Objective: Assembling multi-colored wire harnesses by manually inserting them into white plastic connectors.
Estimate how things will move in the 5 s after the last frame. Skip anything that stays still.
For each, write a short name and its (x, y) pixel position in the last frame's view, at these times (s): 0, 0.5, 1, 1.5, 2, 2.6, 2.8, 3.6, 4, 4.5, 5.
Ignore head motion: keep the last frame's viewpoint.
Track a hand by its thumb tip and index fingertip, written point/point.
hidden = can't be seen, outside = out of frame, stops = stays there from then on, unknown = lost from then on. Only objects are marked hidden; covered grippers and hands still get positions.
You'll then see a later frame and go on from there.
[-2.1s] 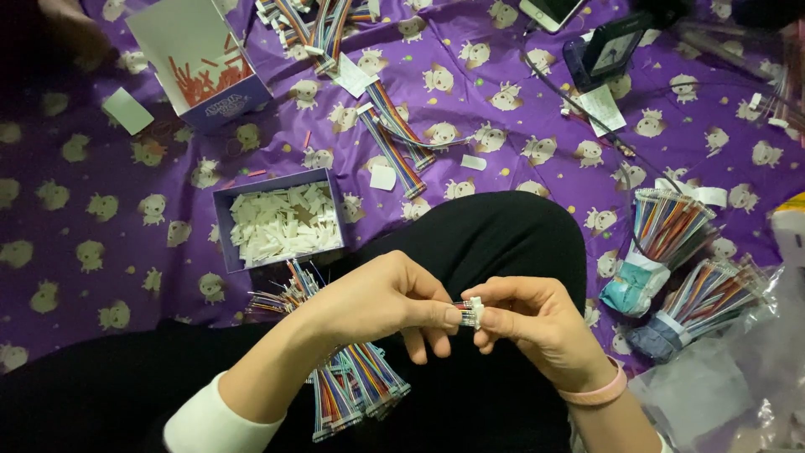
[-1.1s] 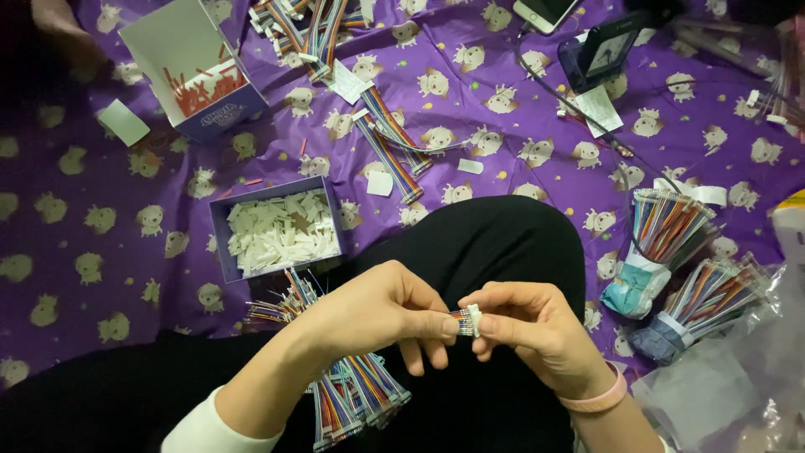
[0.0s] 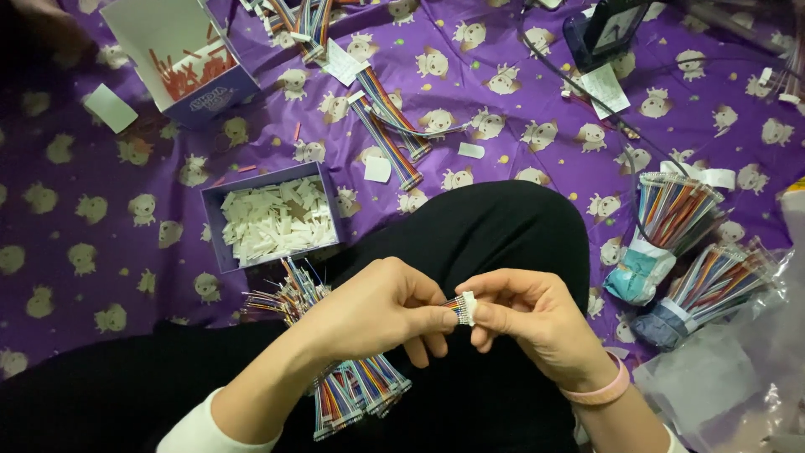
rainbow wire harness: (455, 308) (457, 307) (455, 306) (453, 301) (451, 301) (450, 298) (449, 300) (440, 296) (446, 289) (444, 298) (436, 291)
white plastic connector: (469, 307) (471, 307) (467, 305) (464, 299) (462, 299) (462, 298) (459, 302) (465, 294) (467, 286) (462, 292) (460, 287)
left hand: (451, 322)/(444, 340) (456, 319)/(445, 339) (454, 319)/(449, 337) (452, 312)/(450, 331) (453, 317)/(447, 331) (450, 308)/(437, 330) (449, 314)/(438, 334) (447, 308)/(442, 324) (450, 304)/(437, 312) (437, 290)/(435, 298) (426, 298)/(414, 317)
right hand: (477, 312)/(462, 294) (479, 309)/(464, 293) (475, 311)/(461, 295) (471, 306)/(459, 290) (466, 311)/(455, 299) (463, 309)/(454, 294) (463, 312)/(453, 298) (472, 301)/(458, 280) (473, 295)/(463, 277) (471, 298)/(459, 282) (474, 289)/(461, 270)

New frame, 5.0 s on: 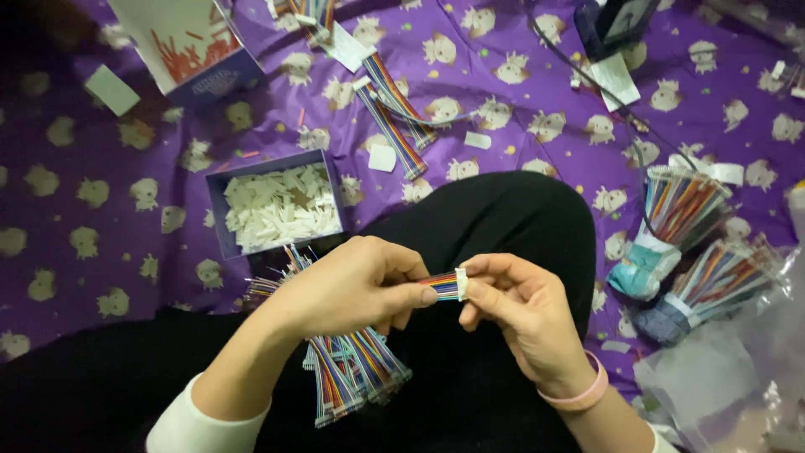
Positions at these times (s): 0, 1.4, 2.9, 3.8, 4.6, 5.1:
rainbow wire harness: (438, 287) outside hidden hidden hidden hidden
bunch of finished wire harnesses: (392, 113) outside (426, 158) stops
purple box of white connectors: (277, 204) (277, 204) (277, 204) (264, 200) (252, 212) (274, 216)
left hand: (427, 294)/(415, 313) outside (486, 170)/(463, 102) (319, 325)/(272, 268) (319, 329)/(285, 271) (302, 346)/(269, 287)
right hand: (476, 285)/(463, 266) (407, 178)/(422, 104) outside (257, 227)/(209, 202) (233, 246)/(197, 222) (260, 235)/(249, 220)

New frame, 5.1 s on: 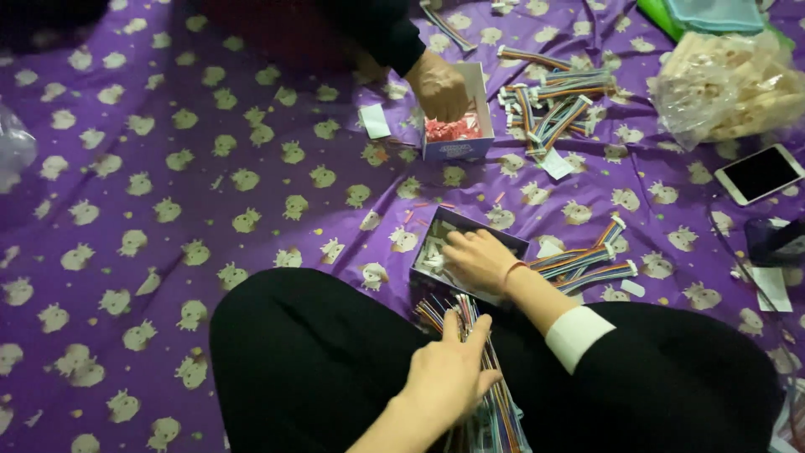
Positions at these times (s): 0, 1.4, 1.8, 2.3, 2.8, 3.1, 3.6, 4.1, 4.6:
purple box of white connectors: (465, 255) (464, 272) (476, 276) stops
handful of white connectors: hidden hidden hidden (508, 273) (505, 283) outside outside outside outside
rainbow wire harness: hidden hidden hidden hidden hidden hidden (522, 446) (514, 400) (520, 394)
left hand: (492, 374)/(481, 314) (310, 304)/(303, 306) (385, 332)/(378, 312) outside/(507, 430) outside outside (483, 414)/(483, 397) outside (536, 452)/outside
right hand: (447, 265)/(447, 250) (444, 283)/(449, 262) (464, 258)/(460, 230) (510, 248)/(495, 246) (506, 251)/(489, 261) (549, 399)/(536, 435) outside outside outside

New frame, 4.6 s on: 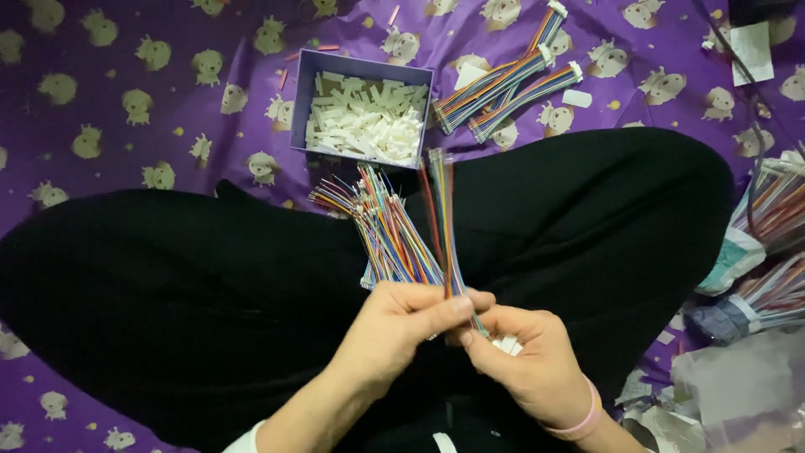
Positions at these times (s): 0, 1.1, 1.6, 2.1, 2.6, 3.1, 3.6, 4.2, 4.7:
handful of white connectors: (507, 345) (538, 299) (525, 306) (532, 298) (526, 300) (518, 299) (518, 293) (519, 298) (509, 315)
rainbow wire harness: (447, 245) (440, 363) (433, 366) (439, 348) (441, 346) (432, 356) (425, 361) (415, 365) (406, 335)
left hand: (460, 304)/(475, 313) (476, 317)/(488, 330) (474, 315)/(488, 324) (470, 315)/(485, 317) (469, 315)/(480, 328) (464, 316)/(474, 331) (471, 310)/(482, 326) (466, 313)/(471, 337) (455, 296)/(469, 305)
right hand: (466, 342)/(455, 349) (481, 289)/(467, 287) (482, 286)/(463, 297) (482, 286)/(467, 295) (477, 289)/(463, 295) (467, 291)/(458, 298) (474, 282)/(468, 299) (472, 291)/(464, 302) (487, 269)/(457, 279)

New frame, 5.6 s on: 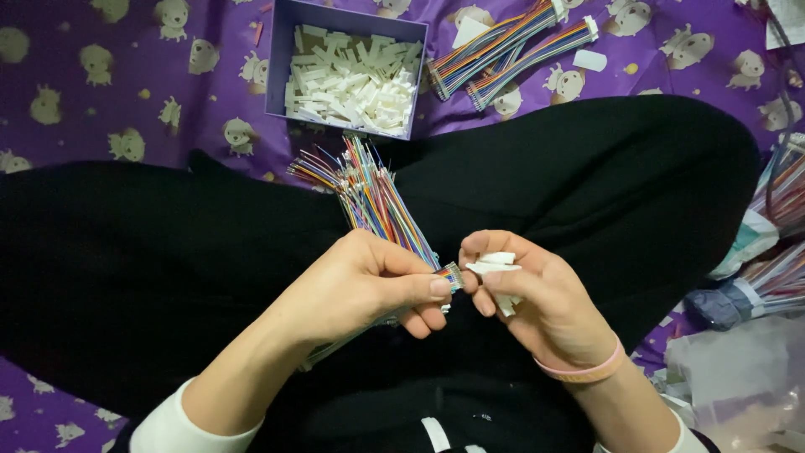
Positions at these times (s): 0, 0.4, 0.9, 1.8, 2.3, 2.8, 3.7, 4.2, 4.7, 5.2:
handful of white connectors: (498, 272) (506, 278) (513, 282) (516, 274) (516, 277) (512, 277) (507, 273) stops
white plastic connector: hidden hidden (458, 267) (471, 290) (469, 290) (464, 285) (462, 282) (462, 281) (461, 284) (457, 278)
left hand: (442, 285)/(449, 301) (445, 300)/(450, 316) (451, 289)/(459, 305) (445, 303)/(448, 319) (443, 302)/(442, 320) (444, 298)/(442, 314) (441, 297)/(440, 312) (440, 294)/(442, 308) (443, 293)/(442, 303) (440, 292)/(432, 305)
right hand: (490, 278)/(464, 251) (485, 281)/(464, 258) (477, 274)/(457, 280) (485, 291)/(468, 281) (482, 294)/(463, 280) (477, 289)/(463, 276) (475, 285)/(461, 272) (475, 289)/(461, 277) (472, 289)/(458, 279) (466, 287)/(456, 276)

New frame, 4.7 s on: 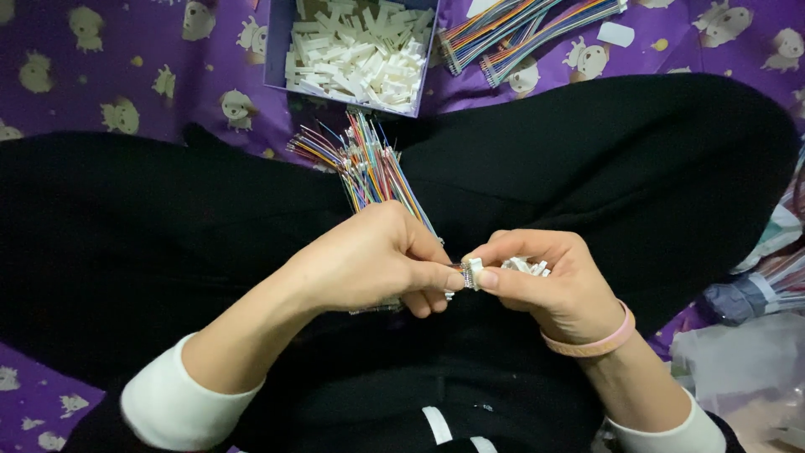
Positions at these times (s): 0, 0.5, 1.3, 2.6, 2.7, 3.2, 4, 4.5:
handful of white connectors: (527, 267) (522, 265) (516, 266) (516, 251) (517, 253) (512, 250) (510, 247) (511, 239)
rainbow wire harness: (384, 302) (397, 301) (396, 303) (437, 246) (439, 248) (408, 246) (374, 245) (375, 221)
white plastic connector: (474, 272) (470, 266) (466, 257) (471, 243) (470, 246) (468, 244) (467, 244) (470, 231)
left hand: (456, 282)/(454, 292) (453, 281)/(444, 294) (459, 278)/(452, 300) (452, 259)/(440, 280) (448, 253)/(436, 272) (451, 249)/(445, 270) (445, 244)/(436, 252) (442, 245)/(442, 236)
right hand: (486, 278)/(472, 267) (479, 275)/(469, 264) (465, 265)/(464, 250) (473, 246)/(470, 234) (473, 245)/(469, 233) (469, 245)/(465, 233) (468, 242)/(461, 228) (481, 239)/(467, 225)

